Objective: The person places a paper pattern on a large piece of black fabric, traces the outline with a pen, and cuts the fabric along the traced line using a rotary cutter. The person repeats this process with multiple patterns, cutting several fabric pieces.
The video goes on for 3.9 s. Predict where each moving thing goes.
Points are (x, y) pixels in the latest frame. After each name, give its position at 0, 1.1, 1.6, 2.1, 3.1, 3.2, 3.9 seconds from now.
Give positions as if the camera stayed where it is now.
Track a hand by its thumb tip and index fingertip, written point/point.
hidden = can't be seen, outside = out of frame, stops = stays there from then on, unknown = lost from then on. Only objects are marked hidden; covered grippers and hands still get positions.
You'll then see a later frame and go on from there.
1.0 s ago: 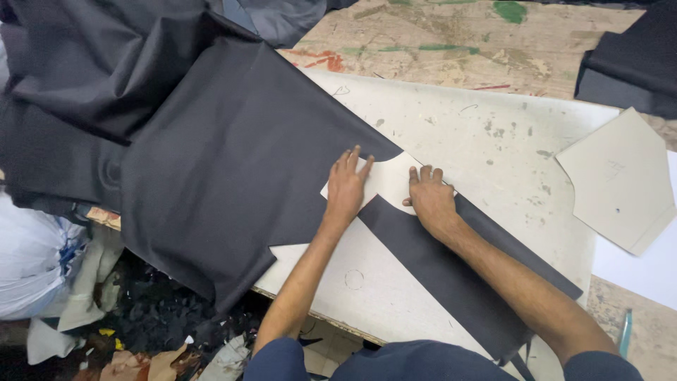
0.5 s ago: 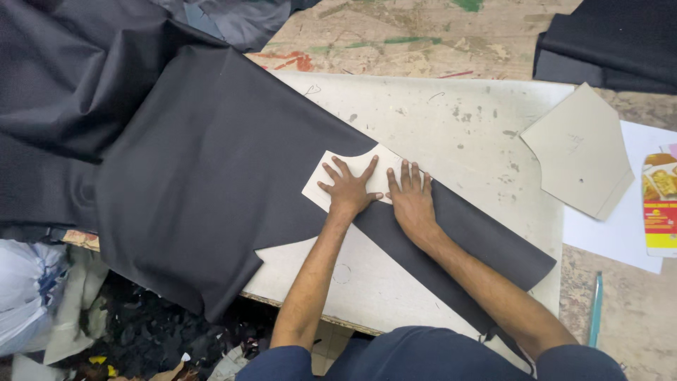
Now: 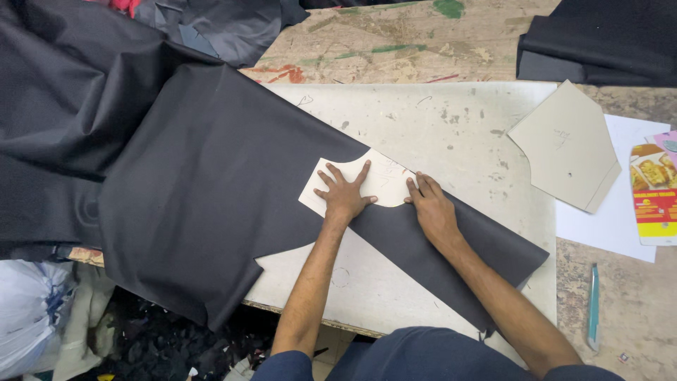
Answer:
teal cutting knife: (593, 306) (593, 306) (593, 306) (593, 306) (498, 241) (422, 232) (392, 211)
left hand: (380, 201)/(369, 163) (385, 198)/(371, 162) (392, 202)/(372, 161) (392, 202)/(372, 161) (352, 172)/(389, 165) (353, 176)/(391, 165) (352, 181)/(393, 160)
right hand: (414, 198)/(412, 179) (410, 233)/(414, 194) (487, 235)/(486, 204) (603, 272)/(615, 260) (507, 250)/(505, 227) (434, 237)/(430, 224) (380, 207)/(368, 193)

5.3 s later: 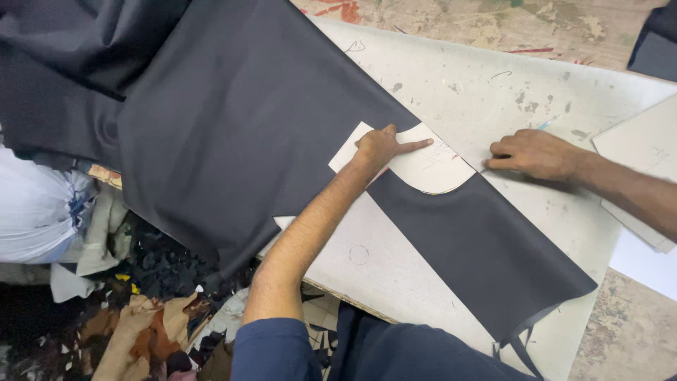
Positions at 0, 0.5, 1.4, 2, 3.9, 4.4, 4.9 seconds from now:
teal cutting knife: (523, 142) (411, 130) (444, 119) (363, 130) hidden hidden hidden
left hand: (378, 151)/(430, 141) (382, 154)/(392, 139) (397, 168)/(373, 133) (395, 169)/(386, 162) unknown
right hand: (505, 163)/(480, 163) (412, 130)/(409, 119) (424, 127)/(414, 127) (368, 138)/(352, 131) unknown

